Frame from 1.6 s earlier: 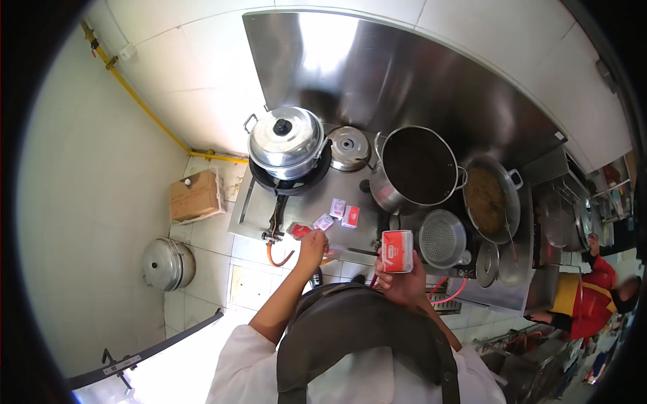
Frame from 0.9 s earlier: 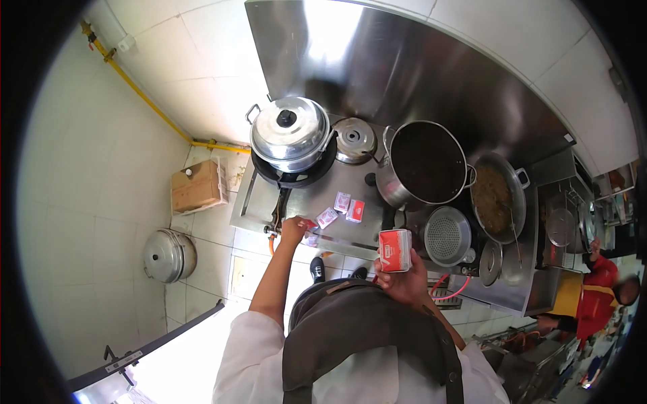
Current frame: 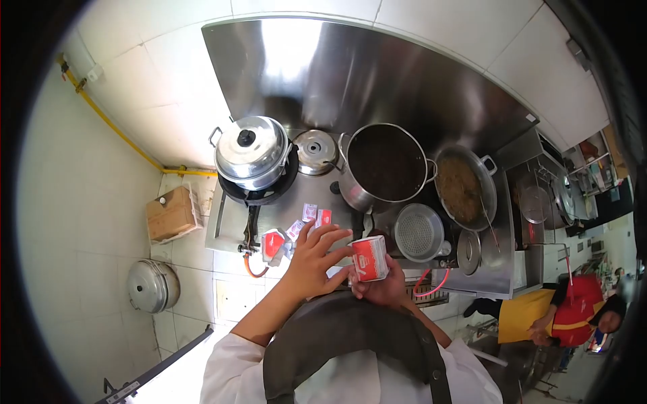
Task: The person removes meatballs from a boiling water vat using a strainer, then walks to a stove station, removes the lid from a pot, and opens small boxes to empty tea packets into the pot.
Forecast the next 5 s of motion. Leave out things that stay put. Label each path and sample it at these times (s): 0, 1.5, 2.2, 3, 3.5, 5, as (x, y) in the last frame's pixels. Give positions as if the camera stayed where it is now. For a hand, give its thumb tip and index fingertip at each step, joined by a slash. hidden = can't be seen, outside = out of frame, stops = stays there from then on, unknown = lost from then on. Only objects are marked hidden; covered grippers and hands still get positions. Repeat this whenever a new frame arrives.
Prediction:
red and white paper tea packet: (369, 259) (364, 266) (373, 261) (377, 261) (382, 264) (376, 267)
left hand: (346, 268)/(351, 253) (349, 259)/(351, 253) (353, 261)/(354, 259) (348, 257)/(346, 252) (361, 278)/(359, 266) (361, 271)/(364, 244)
right hand: (389, 253)/(357, 258) (373, 273)/(355, 258) (391, 266)/(361, 247) (378, 274)/(366, 247) (387, 277)/(377, 245) (379, 279)/(363, 250)

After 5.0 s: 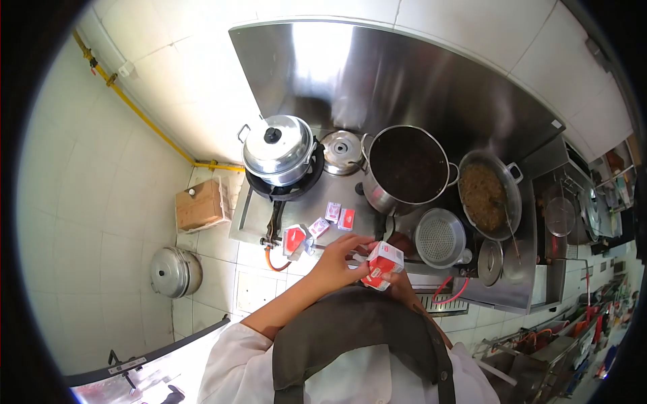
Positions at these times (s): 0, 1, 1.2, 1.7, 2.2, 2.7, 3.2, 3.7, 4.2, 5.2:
red and white paper tea packet: (383, 265) (373, 264) (376, 261) (419, 190) (440, 143) (433, 143) (444, 128) (450, 138) (451, 135) (438, 168)
left hand: (367, 266)/(373, 240) (352, 259)/(362, 245) (360, 258)/(362, 246) (398, 181)/(395, 183) (429, 139)/(425, 143) (410, 127)/(405, 126) (412, 134)/(425, 111) (419, 136)/(438, 125) (416, 132)/(436, 120) (413, 160)/(423, 146)
right hand: (385, 277)/(373, 247) (388, 254)/(373, 249) (395, 249)/(374, 250) (441, 176)/(431, 187) (435, 143)/(444, 140) (440, 142)/(445, 139) (461, 144)/(458, 126) (457, 155)/(463, 127) (453, 156)/(460, 124) (450, 135)/(444, 152)

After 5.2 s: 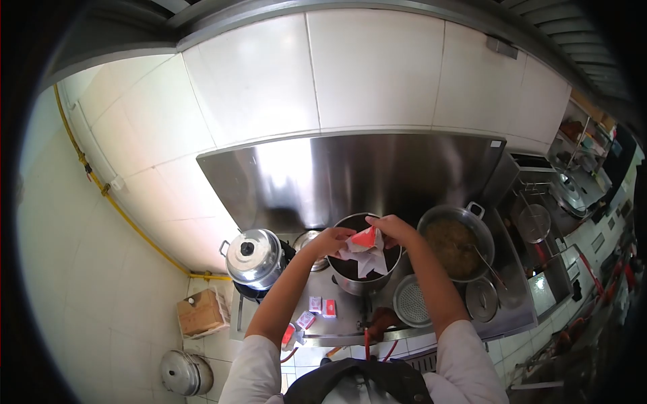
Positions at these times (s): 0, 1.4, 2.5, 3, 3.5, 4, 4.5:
red and white paper tea packet: (365, 248) (284, 329) hidden (302, 331) stops
red and white paper tea packet: (305, 319) (305, 319) (305, 319) (339, 327) (337, 323) (339, 331) (330, 335)
left hand: (347, 249)/(355, 233) (279, 328)/(272, 321) (307, 323)/(293, 302) (329, 329)/(330, 318) (328, 336)/(324, 303) (335, 352)/(332, 312) (334, 354)/(321, 320)
right hand: (367, 219)/(372, 232) (336, 362)/(337, 360) (366, 374)/(366, 373) (380, 358)/(382, 349) (333, 343)/(338, 314) (356, 342)/(349, 319) (340, 353)/(335, 331)

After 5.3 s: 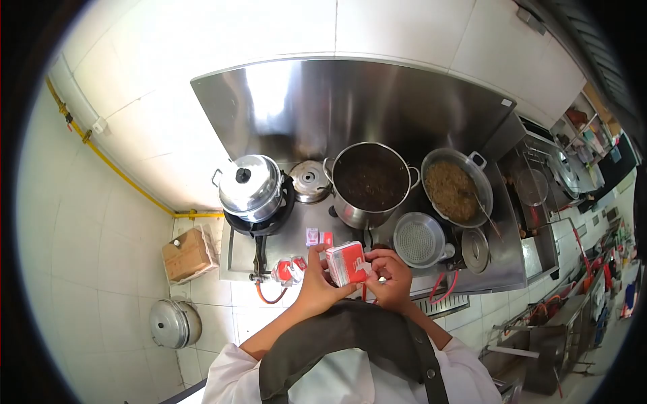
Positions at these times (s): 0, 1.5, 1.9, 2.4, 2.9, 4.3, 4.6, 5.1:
red and white paper tea packet: (348, 264) (338, 282) (342, 282) (344, 288) (347, 293) (296, 265) (230, 296) (224, 347)
left hand: (357, 285)/(331, 249) (348, 299)/(349, 281) (345, 299)/(350, 277) (350, 307)/(354, 283) (348, 310)/(348, 285) (295, 266)/(297, 259) (224, 288)/(223, 284) (212, 339)/(214, 336)
right hand: (366, 276)/(372, 270) (353, 287)/(346, 280) (355, 283)/(354, 273) (360, 284)/(360, 275) (357, 301)/(365, 292) (351, 263)/(348, 259) (313, 281)/(309, 282) (276, 269)/(282, 267)

